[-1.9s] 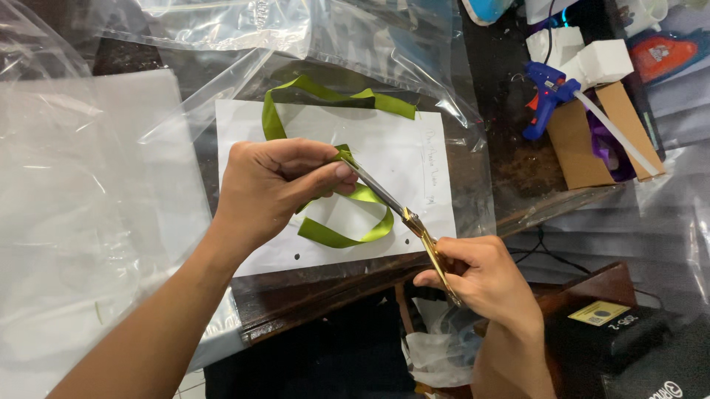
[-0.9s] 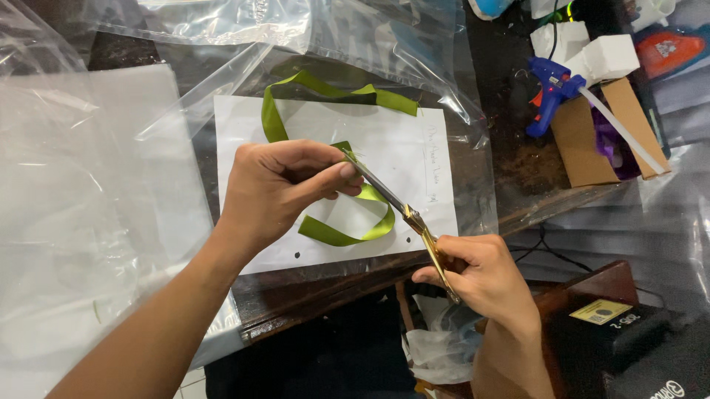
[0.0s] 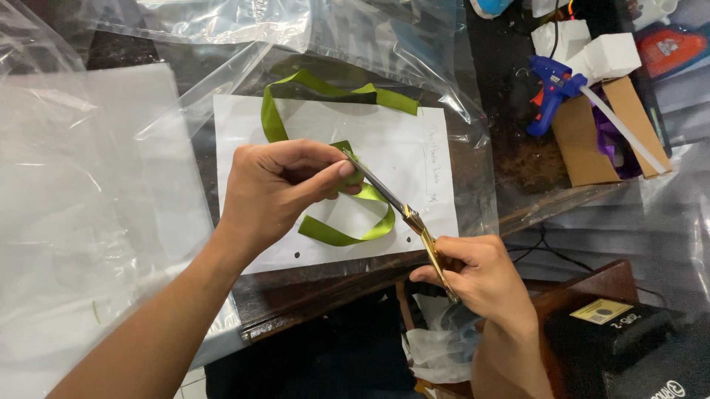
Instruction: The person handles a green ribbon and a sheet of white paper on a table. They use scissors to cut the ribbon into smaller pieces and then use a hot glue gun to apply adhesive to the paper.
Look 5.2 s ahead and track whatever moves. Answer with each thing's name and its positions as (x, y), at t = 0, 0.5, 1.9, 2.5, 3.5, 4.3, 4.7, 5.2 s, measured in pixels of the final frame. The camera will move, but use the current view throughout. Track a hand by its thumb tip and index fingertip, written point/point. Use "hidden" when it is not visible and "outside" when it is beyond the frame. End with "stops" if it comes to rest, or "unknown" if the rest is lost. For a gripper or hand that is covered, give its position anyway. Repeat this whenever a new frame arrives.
gold-handled scissors: (412, 216) (496, 170) (429, 170) (377, 174) (406, 216) stops
green satin ribbon: (372, 234) (373, 231) (332, 217) (308, 215) (316, 208) stops
left hand: (351, 167)/(352, 170) (324, 137)/(329, 137) (367, 239)/(369, 237) (331, 141)/(339, 142) (351, 163)/(352, 166) stops
right hand: (407, 278)/(456, 276) (468, 231)/(462, 243) (382, 233)/(411, 239) (341, 241)/(366, 242) (405, 282)/(446, 277) (404, 281)/(442, 277) stops

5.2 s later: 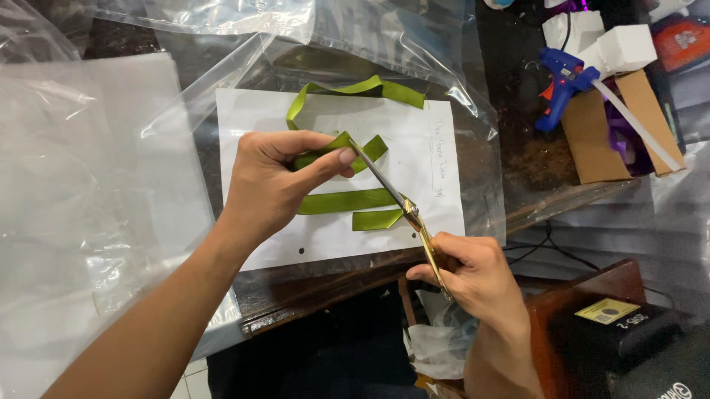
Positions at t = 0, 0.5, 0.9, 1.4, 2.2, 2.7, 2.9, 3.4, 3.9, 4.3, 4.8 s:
gold-handled scissors: (409, 209) (410, 209) (409, 210) (410, 210) (408, 212) (438, 200) (490, 171) (469, 182) (459, 186) (416, 214) (409, 220)
green satin ribbon: (318, 204) (319, 204) (317, 206) (318, 207) (317, 208) (315, 209) (305, 196) (318, 198) stops
green satin ribbon: (308, 86) (308, 86) (308, 86) (308, 86) (308, 86) (308, 86) (308, 86) (308, 86) (299, 98) (298, 93) (288, 92)
left hand: (353, 154)/(354, 157) (356, 159)/(355, 169) (351, 152)/(353, 154) (355, 156)/(356, 164) (356, 160)/(357, 168) (349, 150)/(352, 162) (307, 115)/(316, 115) (364, 187)/(369, 146) (354, 189)/(367, 159) (354, 152)/(334, 133) (356, 158)/(351, 153)
right hand: (407, 276)/(443, 273) (407, 274)/(438, 272) (407, 276)/(437, 272) (406, 273)/(437, 273) (405, 279)/(447, 276) (429, 259)/(446, 266) (462, 216)/(465, 236) (452, 229)/(451, 244) (440, 231)/(442, 245) (413, 273)/(428, 270) (412, 280)/(435, 279)

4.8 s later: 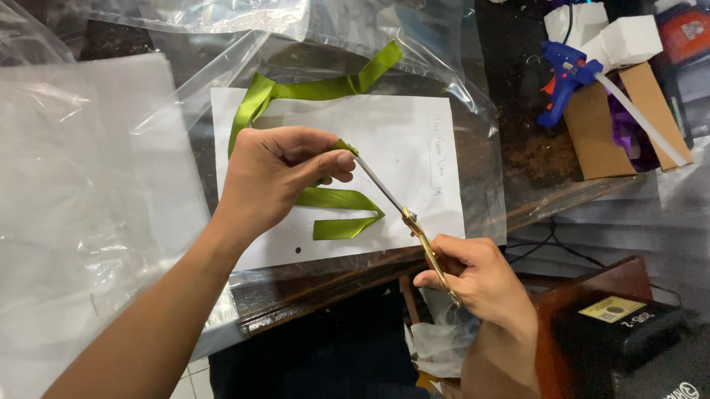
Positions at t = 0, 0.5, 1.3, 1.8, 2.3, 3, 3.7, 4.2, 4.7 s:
left hand: (353, 156)/(349, 152) (357, 166)/(351, 162) (354, 157)/(353, 141) (350, 158)/(346, 132) (352, 158)/(341, 133) (350, 159)/(347, 150) (356, 166)/(356, 168) stops
right hand: (412, 279)/(435, 278) (415, 275)/(441, 276) (419, 283)/(444, 277) (411, 282)/(453, 275) (408, 279)/(449, 274) stops

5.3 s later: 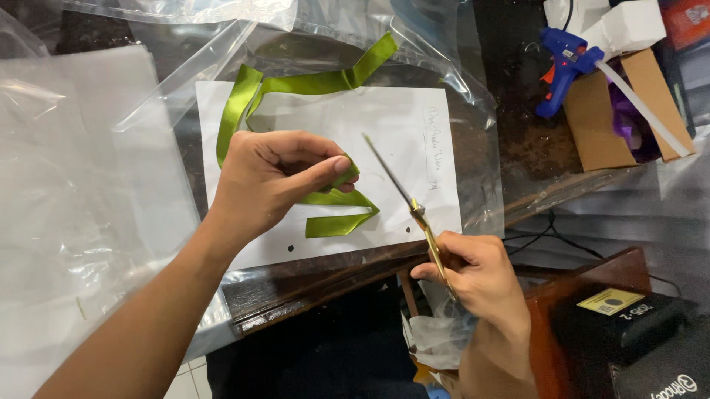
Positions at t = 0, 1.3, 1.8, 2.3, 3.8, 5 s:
gold-handled scissors: (417, 211) (430, 184) (413, 200) (396, 219) (393, 211) (396, 211)
green satin ribbon: (267, 84) (226, 133) (287, 135) (294, 144) (307, 141) (309, 142)
left hand: (347, 163)/(348, 170) (327, 151)/(312, 144) (320, 125)/(300, 122) (335, 141)/(316, 128) (335, 142)/(303, 104) (336, 144)/(307, 109)
right hand: (412, 274)/(446, 274) (415, 235)/(429, 248) (405, 259)/(422, 264) (397, 283)/(433, 279) (392, 278)/(426, 272) (396, 275)/(434, 272)

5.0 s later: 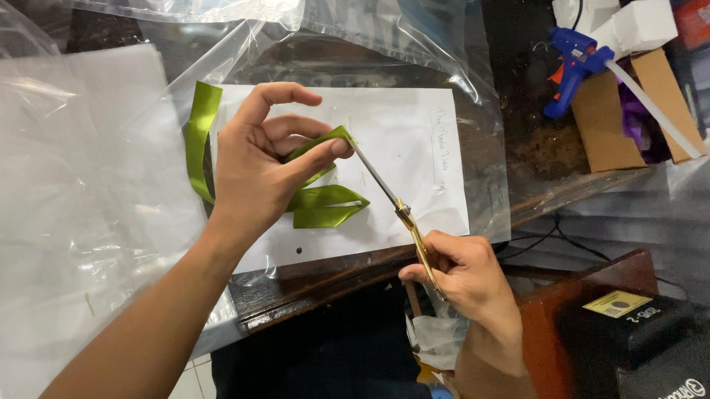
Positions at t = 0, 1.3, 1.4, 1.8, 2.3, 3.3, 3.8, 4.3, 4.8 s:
green satin ribbon: (318, 142) (330, 165) (329, 165) (330, 166) (339, 165) (343, 166) (343, 168) (343, 171) (338, 165)
left hand: (346, 144)/(317, 108) (346, 148)/(318, 112) (346, 149)/(318, 112) (343, 146)/(315, 111) (347, 150)/(318, 113) (351, 155)/(323, 116) (351, 156)/(324, 116) (351, 158)/(326, 116) (348, 151)/(319, 111)
right hand: (402, 275)/(441, 273) (399, 274)/(437, 273) (398, 274)/(433, 273) (398, 274)/(427, 273) (398, 273)/(429, 273) (399, 274)/(427, 275) (402, 282)/(438, 278) (402, 276)/(430, 275) (405, 285)/(442, 280)

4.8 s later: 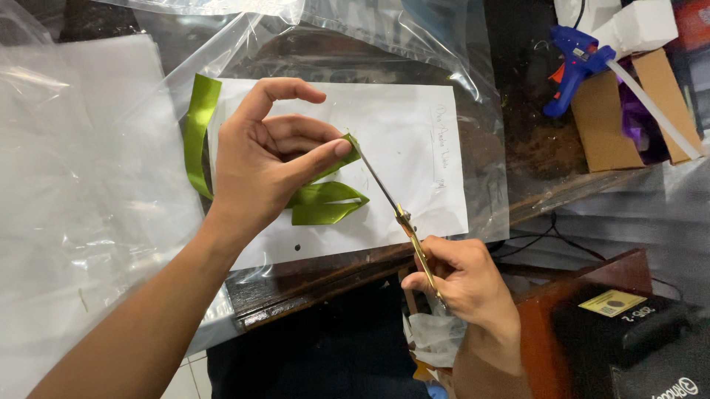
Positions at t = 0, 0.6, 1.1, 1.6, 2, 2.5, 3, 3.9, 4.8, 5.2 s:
gold-handled scissors: (404, 217) (407, 214) (406, 215) (501, 173) (529, 165) (524, 166) (529, 175) stops
green satin ribbon: (305, 195) (305, 195) (305, 195) (305, 195) (305, 195) (204, 205) (193, 187) (232, 169) stops
green satin ribbon: (338, 162) (341, 162) (345, 168) (327, 145) (312, 127) (214, 116) (219, 104) (227, 143) (196, 183) (198, 225)
left hand: (349, 147)/(320, 106) (350, 149)/(321, 109) (352, 156)/(329, 112) (331, 122)/(318, 115) (309, 111)/(309, 108) (306, 129)/(313, 121) (323, 155)/(333, 125) (213, 117)/(111, 56) (229, 151)/(161, 78) (300, 263)/(299, 236)
right hand: (404, 284)/(441, 279) (404, 280)/(435, 277) (402, 278)/(444, 277) (474, 219)/(493, 235) (506, 204)/(537, 210) (513, 206)/(523, 206) (541, 152)/(544, 153) (420, 233)/(423, 226) (401, 224)/(416, 216) (421, 233)/(423, 226)

